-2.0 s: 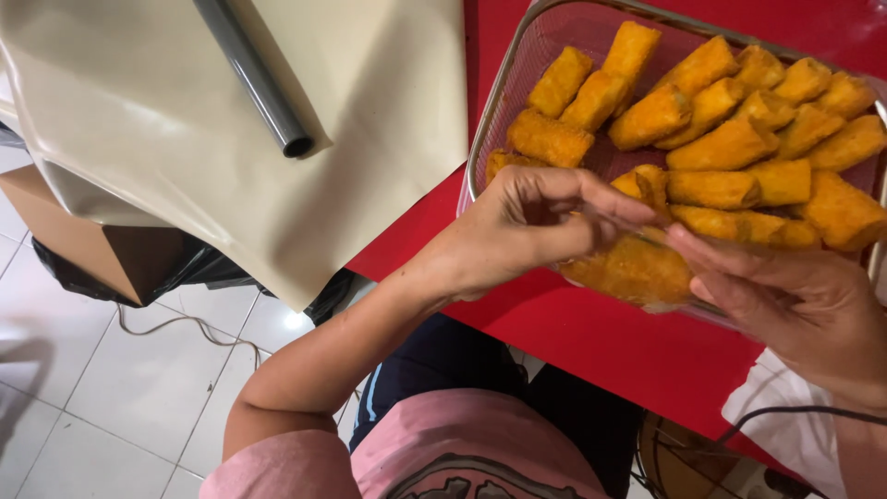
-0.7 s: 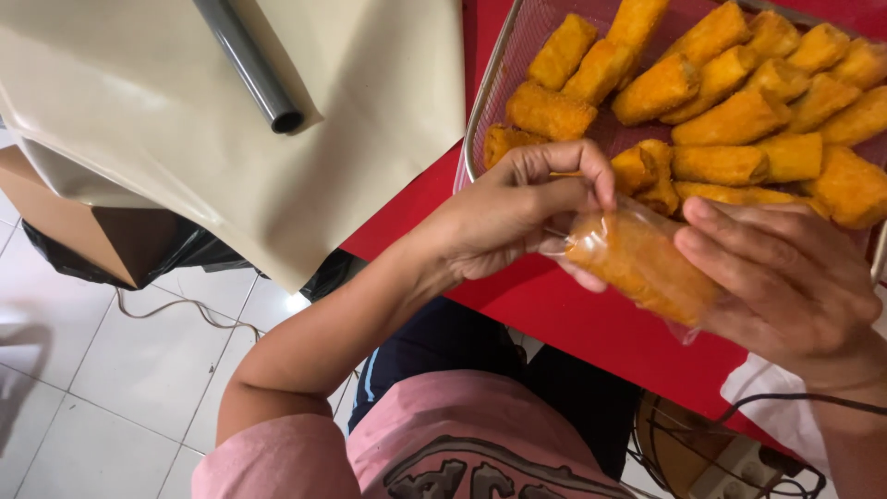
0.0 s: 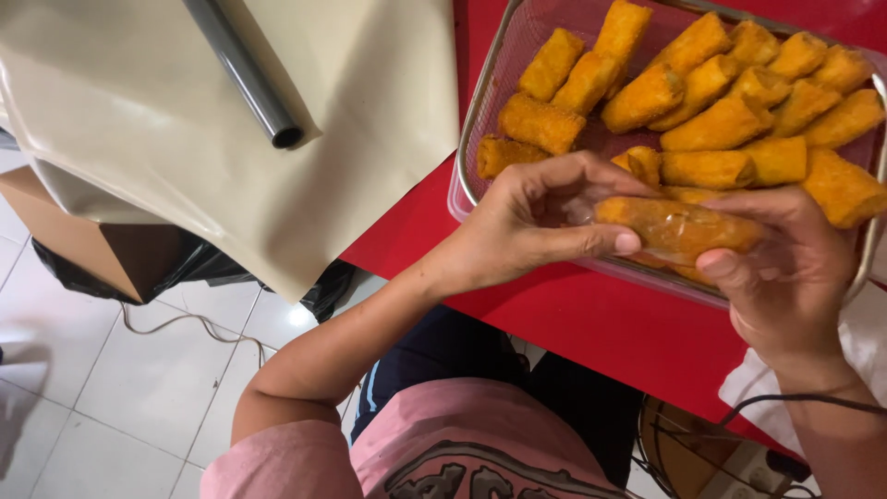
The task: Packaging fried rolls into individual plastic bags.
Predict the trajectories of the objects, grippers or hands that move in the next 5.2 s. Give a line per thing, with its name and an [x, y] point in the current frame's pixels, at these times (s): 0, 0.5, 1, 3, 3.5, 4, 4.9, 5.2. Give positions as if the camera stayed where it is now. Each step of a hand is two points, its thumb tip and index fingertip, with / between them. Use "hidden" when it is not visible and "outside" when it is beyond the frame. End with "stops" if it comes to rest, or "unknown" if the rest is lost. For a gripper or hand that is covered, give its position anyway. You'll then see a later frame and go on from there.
fried roll wrapped in clear plastic: [676, 229] [667, 239] [703, 246] hidden hidden hidden hidden hidden
clear plastic bag: hidden hidden hidden hidden hidden outside [721, 209] [711, 168]
left hand: [622, 251]/[640, 191] [633, 222]/[643, 203] [675, 233]/[673, 216] [555, 295]/[567, 259] [563, 338]/[588, 319] [692, 325]/[704, 253] [567, 172]/[709, 181] [648, 225]/[673, 183]
right hand: [698, 261]/[723, 213] [682, 280]/[706, 223] [686, 287]/[712, 186] outside unknown

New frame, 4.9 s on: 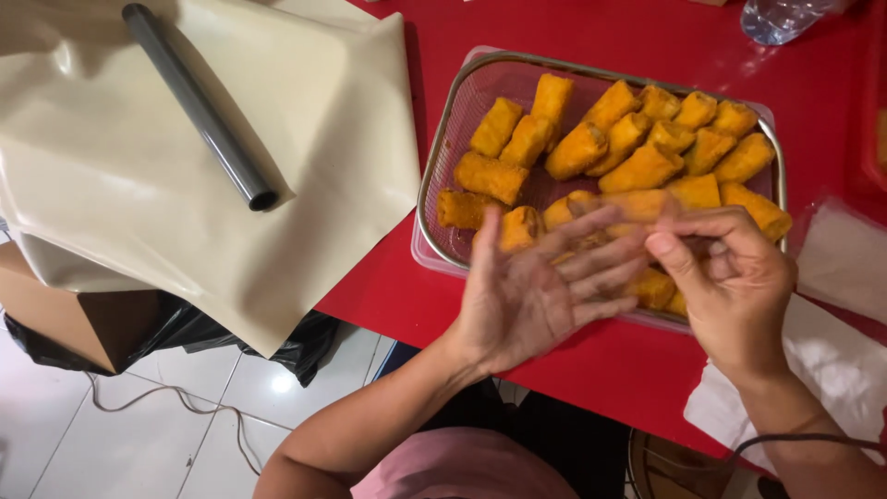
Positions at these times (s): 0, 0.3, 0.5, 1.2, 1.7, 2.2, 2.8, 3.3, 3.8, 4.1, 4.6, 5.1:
clear plastic bag: [631, 236] [615, 201] [607, 212] [581, 221] [573, 257] [582, 257] [483, 164] [467, 152] [500, 166] [513, 178] [536, 193] [543, 214]
golden fried roll: [575, 151] [575, 151] [575, 151] [575, 151] [575, 151] [575, 151] [575, 151] [588, 146] [597, 162] [566, 188] [573, 190] [577, 201]
left hand: [490, 207]/[614, 212] [564, 250]/[586, 215] [559, 244]/[573, 239] [492, 214]/[526, 205] [513, 271]/[548, 192] [542, 256]/[565, 225] [429, 154]/[462, 145] [413, 134]/[458, 131] [468, 141]/[494, 157] [476, 149]/[516, 156] [494, 205]/[545, 158] [469, 215]/[554, 163]
right hand: [659, 247]/[676, 232] [654, 260]/[655, 242] [654, 258]/[658, 239] [675, 290]/[671, 274] [679, 282]/[616, 247] [606, 334]/[545, 256] [611, 163]/[630, 97] [592, 164]/[627, 125] [653, 190]/[678, 103] [627, 211]/[665, 138] [644, 191]/[652, 120] [646, 170]/[623, 129]

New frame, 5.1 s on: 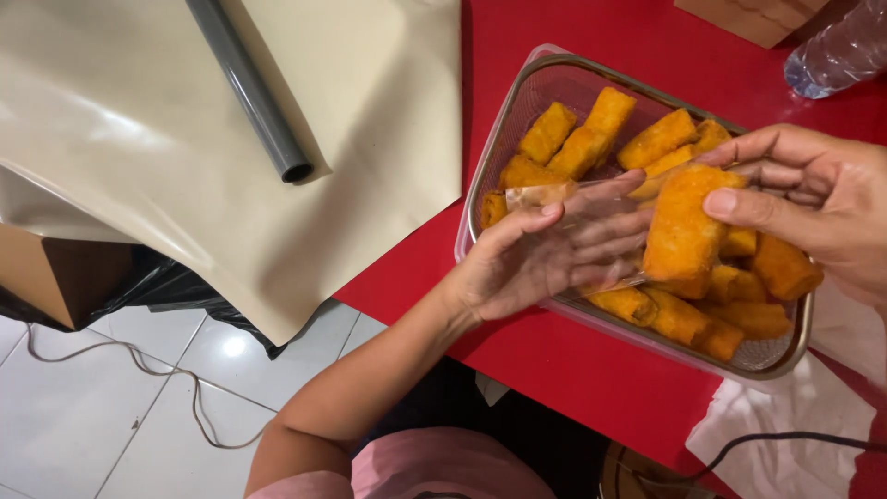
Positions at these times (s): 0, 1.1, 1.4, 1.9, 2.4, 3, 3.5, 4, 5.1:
clear plastic bag: [610, 229] [617, 222] [627, 213] [625, 232] [623, 230] [635, 204] [641, 200] [613, 198] [608, 189]
golden fried roll: [689, 226] [691, 215] [683, 194] [623, 215] [581, 219] [625, 203] [673, 198] [621, 199] [618, 193]
white paper napkin: [783, 432] [783, 432] [783, 432] [783, 432] [783, 432] [783, 432] [783, 432] [783, 432] [856, 390]
left hand: [555, 214]/[635, 180] [567, 187]/[649, 176] [552, 185]/[628, 150] [538, 192]/[624, 167] [555, 178]/[625, 140] [623, 202]/[625, 156] [629, 208]/[635, 206] [578, 192]/[582, 184] [567, 180]/[581, 165]
right hand: [723, 208]/[707, 163] [722, 194]/[700, 165] [719, 179]/[711, 145] [689, 201]/[672, 160] [647, 251]/[625, 187] [679, 237]/[656, 222] [685, 269]/[658, 236] [836, 445]/[848, 404] [829, 425]/[860, 395]

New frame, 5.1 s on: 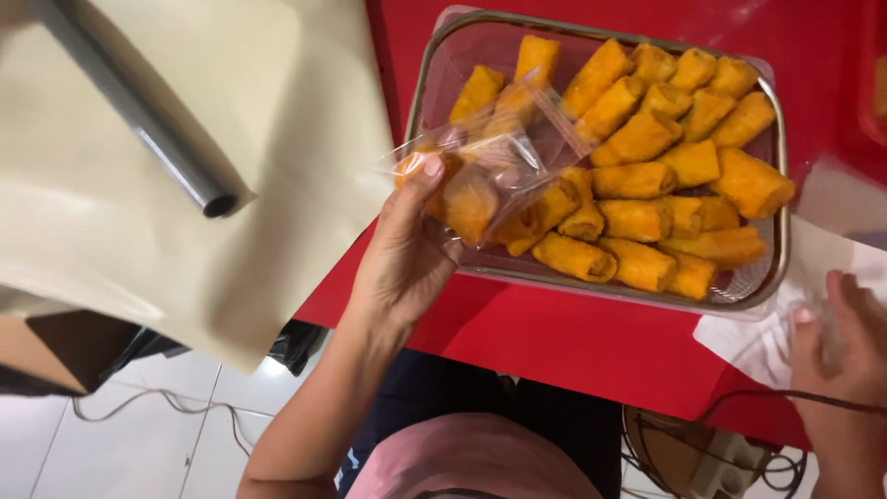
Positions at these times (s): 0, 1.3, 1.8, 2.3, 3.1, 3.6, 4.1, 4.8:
clear plastic bag: [492, 159] [486, 156] [485, 168] [515, 182] [513, 181] [528, 194] [529, 173] [544, 176]
golden fried roll: [448, 191] [442, 180] [444, 187] [467, 199] [469, 203] [491, 210] [486, 199] [493, 202]
green chili pepper: hidden hidden hidden [699, 144] [511, 155] [534, 204] [530, 193] [541, 198]
white paper napkin: [797, 305] [723, 343] [723, 343] [723, 343] [723, 343] [723, 343] [794, 293] [707, 440]
left hand: [436, 168]/[462, 138] [439, 161]/[458, 117] [443, 167]/[464, 124] [472, 177]/[507, 128] [474, 175]/[504, 163] [500, 181]/[520, 176] [487, 166]/[508, 157] [515, 165]/[519, 151]

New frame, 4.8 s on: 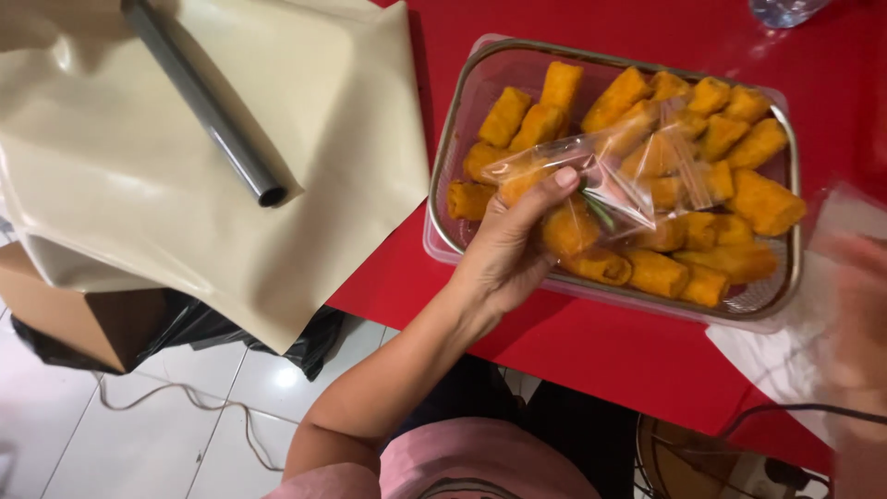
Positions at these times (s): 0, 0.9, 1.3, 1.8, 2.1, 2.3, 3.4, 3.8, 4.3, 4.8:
clear plastic bag: [599, 187] [597, 164] [629, 161] [630, 204] [633, 204] [633, 220] [639, 240] [646, 213] [647, 216] [661, 234]
golden fried roll: [550, 208] [544, 198] [593, 202] [596, 246] [599, 250] [599, 259] [615, 264] [599, 248] [614, 255] [632, 266]
green chili pepper: [595, 207] [585, 182] [621, 177] [628, 221] [631, 223] [629, 235] [641, 247] [627, 215] [642, 219] [661, 235]
left hand: [574, 176]/[576, 165] [536, 166]/[558, 145] [546, 188]/[538, 110] [575, 198]/[564, 201] [571, 196]/[576, 182] [575, 189]/[604, 170] [634, 216]/[654, 200] [602, 176]/[619, 163] [604, 171]/[626, 156] [618, 181]/[646, 159]

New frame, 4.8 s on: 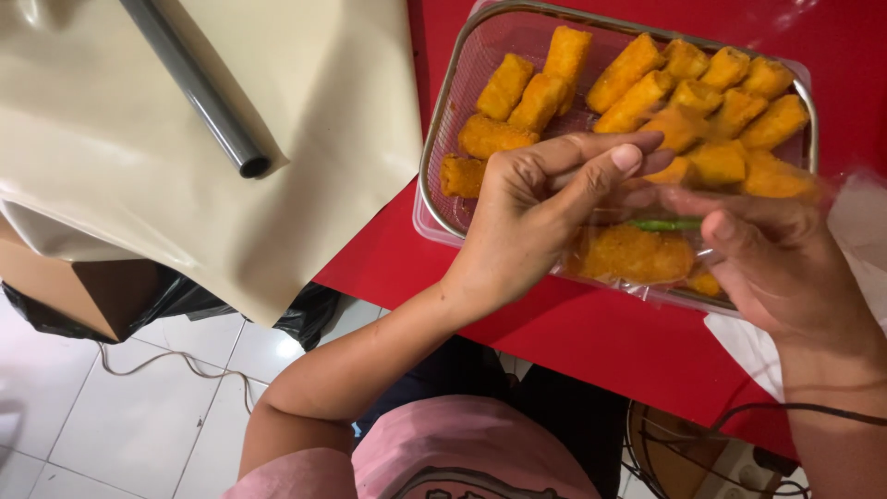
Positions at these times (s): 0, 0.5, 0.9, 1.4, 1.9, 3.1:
clear plastic bag: [665, 222] [678, 229] [670, 230] [649, 247] [634, 257] [664, 239]
golden fried roll: [633, 255] [650, 258] [652, 260] [638, 266] [623, 261] [664, 239]
green chili pepper: [665, 223] [692, 223] [696, 230] [690, 238] [700, 233] hidden
left hand: [622, 164]/[653, 141] [630, 237]/[656, 214] [625, 212]/[625, 248] [609, 194]/[626, 227] [581, 211]/[615, 211] [621, 321]/[657, 173]
right hand: [715, 233]/[670, 207] [739, 265]/[701, 204] [737, 240]/[716, 223] [712, 276]/[681, 224] [699, 287]/[680, 247] [731, 275]/[705, 222]

